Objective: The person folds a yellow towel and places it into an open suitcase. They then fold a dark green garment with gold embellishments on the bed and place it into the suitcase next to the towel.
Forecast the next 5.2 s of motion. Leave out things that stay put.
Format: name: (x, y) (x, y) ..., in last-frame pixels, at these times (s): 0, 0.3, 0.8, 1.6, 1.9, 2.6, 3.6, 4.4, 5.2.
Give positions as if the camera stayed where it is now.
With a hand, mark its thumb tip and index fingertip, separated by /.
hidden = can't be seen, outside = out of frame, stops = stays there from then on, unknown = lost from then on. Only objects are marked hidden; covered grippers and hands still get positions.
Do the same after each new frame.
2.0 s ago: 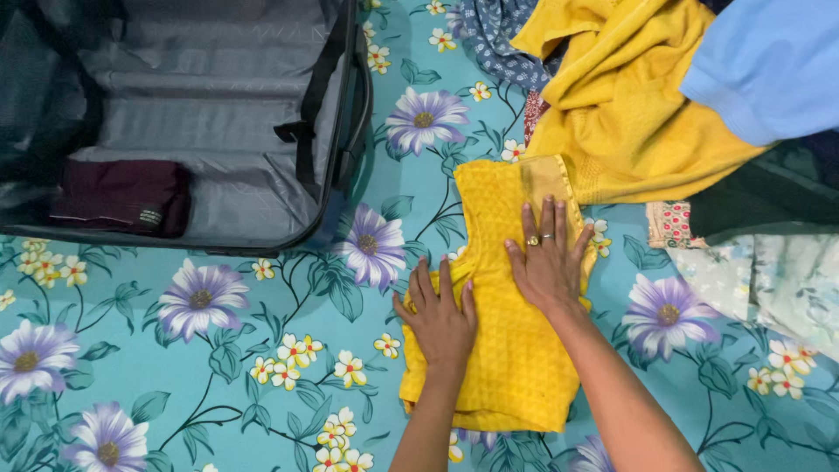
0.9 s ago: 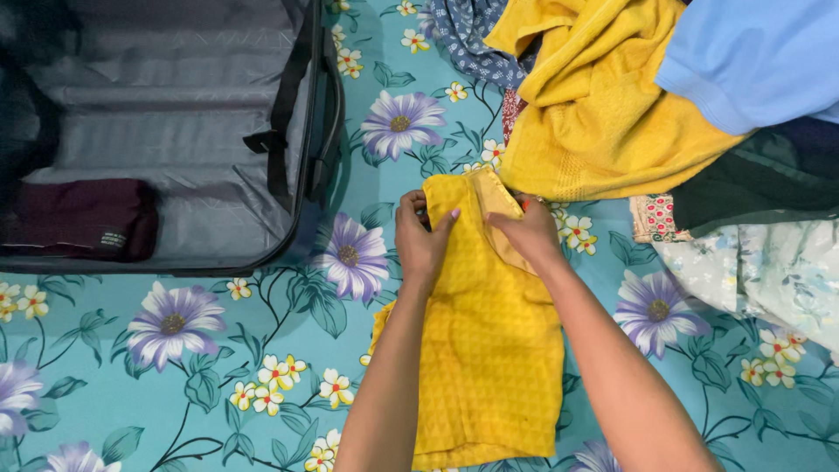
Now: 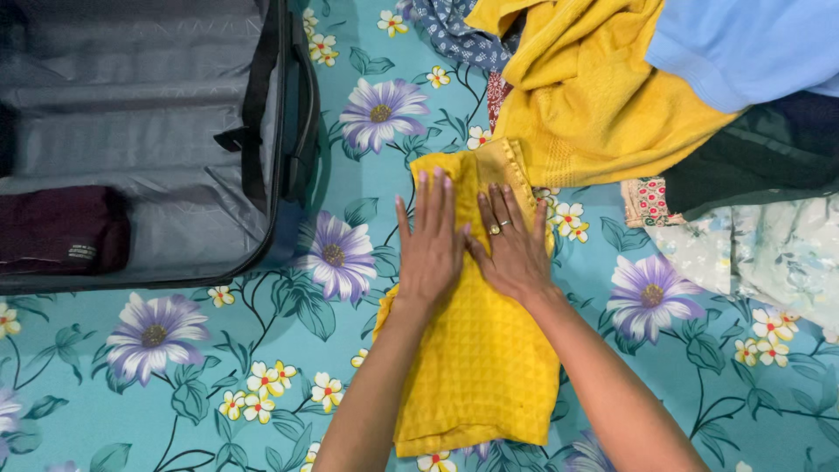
yellow checked-weave blouse: (472, 308) (472, 311) (473, 321) (474, 321) (473, 311) (473, 233) (460, 221) (482, 249) (419, 267)
left hand: (464, 227)/(447, 182) (467, 267)/(461, 225) (400, 357)/(428, 341) (398, 372)/(412, 351) (408, 354)/(403, 330) (412, 214)/(391, 227) (445, 231)/(437, 195) (445, 238)/(399, 213) (348, 247)/(394, 221)
right hand: (470, 239)/(484, 194) (510, 272)/(512, 237) (555, 380)/(513, 356) (536, 399)/(511, 359) (529, 370)/(519, 349) (556, 218)/(541, 223) (465, 234)/(473, 187) (514, 219)/(517, 212) (510, 273)/(465, 276)

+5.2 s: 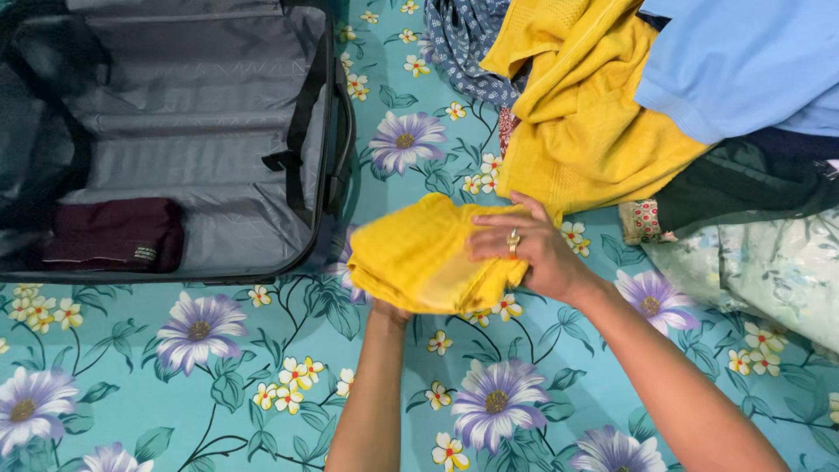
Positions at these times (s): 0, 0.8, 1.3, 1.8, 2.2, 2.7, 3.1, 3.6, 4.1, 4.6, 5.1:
yellow checked-weave blouse: (437, 256) (484, 267) (479, 265) (475, 265) (476, 270) (479, 275) (458, 276) (525, 279) (483, 267) (476, 268) (475, 266)
left hand: (374, 240)/(413, 219) (444, 268)/(390, 229) (437, 214)/(428, 211) (468, 245)/(452, 211) (466, 250)/(425, 219) (462, 278)/(465, 257) (500, 241)/(485, 238) (477, 249)/(489, 237) (445, 244)/(388, 233) (431, 256)/(395, 242) (445, 259)/(394, 239)
right hand: (515, 257)/(477, 259) (566, 278)/(536, 274) (523, 200)/(525, 195) (463, 243)/(464, 216) (480, 244)/(504, 206) (513, 262)/(546, 237) (475, 285)/(471, 259) (630, 246)/(556, 228) (538, 277)/(522, 260) (512, 260)/(516, 255) (508, 270)/(511, 258)

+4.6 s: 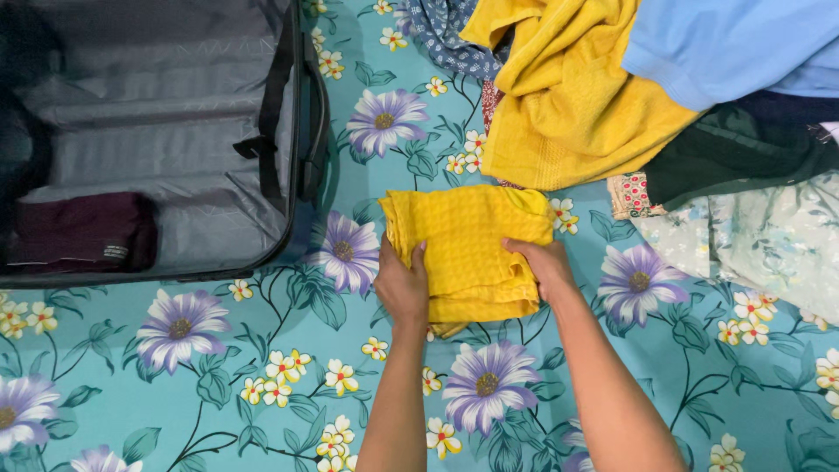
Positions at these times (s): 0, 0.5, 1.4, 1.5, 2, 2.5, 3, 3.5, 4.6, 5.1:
yellow checked-weave blouse: (468, 253) (467, 250) (465, 233) (458, 221) (379, 166) (248, 149) (159, 164) (95, 168) (99, 158) (67, 155)
left hand: (422, 243)/(384, 230) (436, 245)/(383, 227) (415, 216)/(399, 221) (408, 197)/(394, 201) (326, 133)/(320, 146) (194, 122)/(202, 133) (117, 140)/(133, 155) (55, 151)/(73, 163) (66, 163)/(18, 130) (91, 162)/(60, 123)
right hand: (505, 243)/(508, 238) (500, 254)/(504, 242) (498, 232)/(508, 222) (496, 221)/(505, 211) (443, 166)/(458, 149) (318, 136)/(331, 126) (222, 149)/(244, 141) (161, 156)/(178, 149) (184, 152)/(203, 154) (141, 138)/(140, 112)

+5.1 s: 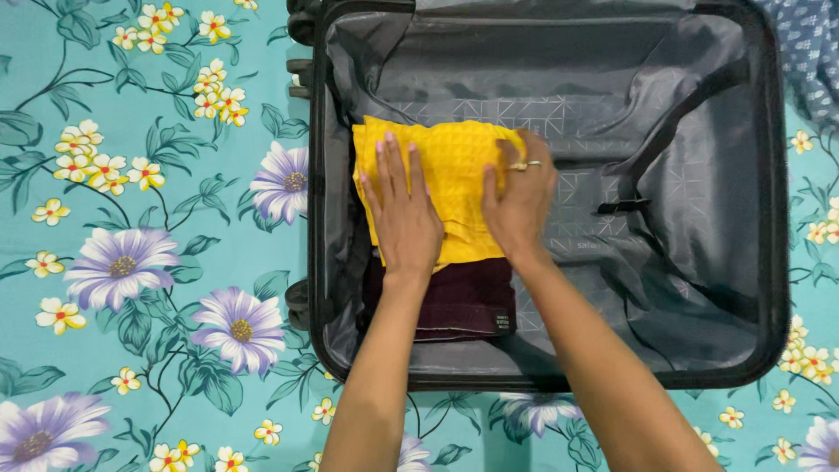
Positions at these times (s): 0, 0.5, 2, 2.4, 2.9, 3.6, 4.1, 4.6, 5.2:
yellow checked-weave blouse: (446, 191) (447, 193) (420, 178) stops
left hand: (424, 190)/(409, 145) (441, 194)/(418, 152) (585, 247)/(558, 184) (648, 265)/(616, 199) (742, 265)/(714, 196) outside outside outside outside
right hand: (488, 170)/(502, 143) (444, 196)/(463, 147) (607, 240)/(628, 186) (669, 254)/(693, 198) (768, 260)/(800, 206) outside outside outside outside

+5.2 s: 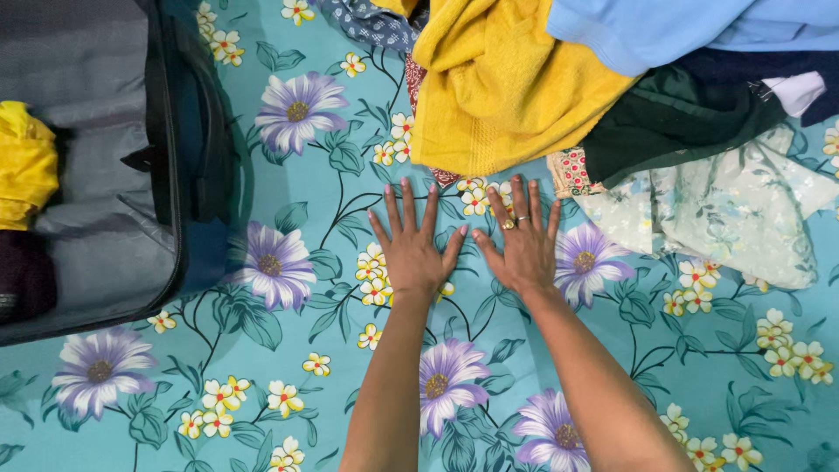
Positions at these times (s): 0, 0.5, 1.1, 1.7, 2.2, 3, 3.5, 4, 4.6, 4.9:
dark green embellished garment: (663, 126) (663, 126) (658, 126) (640, 147) (593, 180) (571, 210) (529, 234) (497, 246) (514, 246) (498, 250)
left hand: (464, 229)/(432, 186) (463, 226)/(428, 185) (466, 223)/(432, 185) (469, 224)/(434, 186) (463, 222)/(435, 185) (456, 221)/(435, 189) (449, 227)/(433, 188) (439, 229)/(429, 194) stops
right hand: (475, 235)/(490, 188) (475, 235)/(486, 192) (643, 135)/(684, 114) (579, 176)/(593, 188) (503, 246)/(516, 259) (610, 172)/(673, 144) (554, 217)/(567, 215) (503, 254)/(517, 260) (582, 174)/(612, 147) (550, 209)/(563, 180)

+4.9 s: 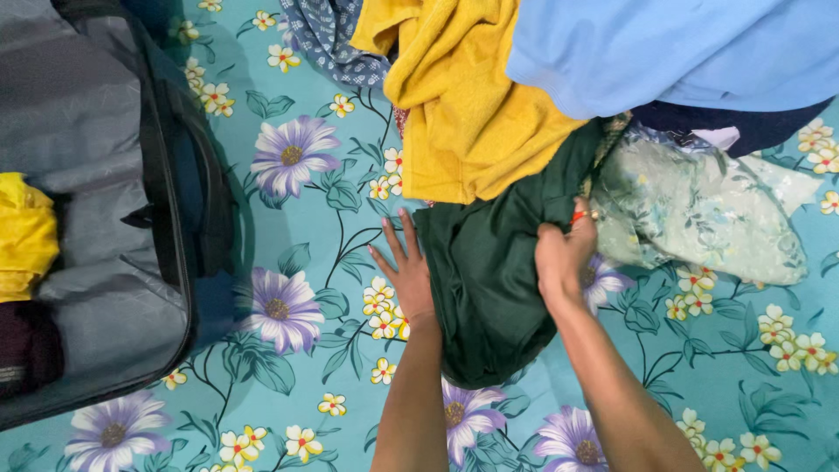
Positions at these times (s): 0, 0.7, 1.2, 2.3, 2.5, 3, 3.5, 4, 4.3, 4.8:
dark green embellished garment: (498, 266) (488, 263) (495, 273) (495, 282) (466, 290) (411, 318) (432, 320) (398, 333) (426, 338) (420, 305)
left hand: (441, 251)/(428, 217) (442, 249)/(428, 212) (438, 249)/(426, 219) (435, 251)/(422, 219) (438, 260)/(423, 226) (390, 302)/(409, 284) (400, 299)/(405, 293) (317, 282)/(316, 257) (410, 280)/(407, 268) (496, 195)/(496, 118)
right hand: (548, 225)/(558, 195) (477, 315)/(482, 309) (539, 160)/(594, 126) (549, 204)/(557, 204) (502, 273)/(501, 264) (407, 358)/(404, 344) (510, 239)/(528, 212) (417, 307)/(424, 282) (467, 264)/(472, 236) (548, 214)/(571, 160)

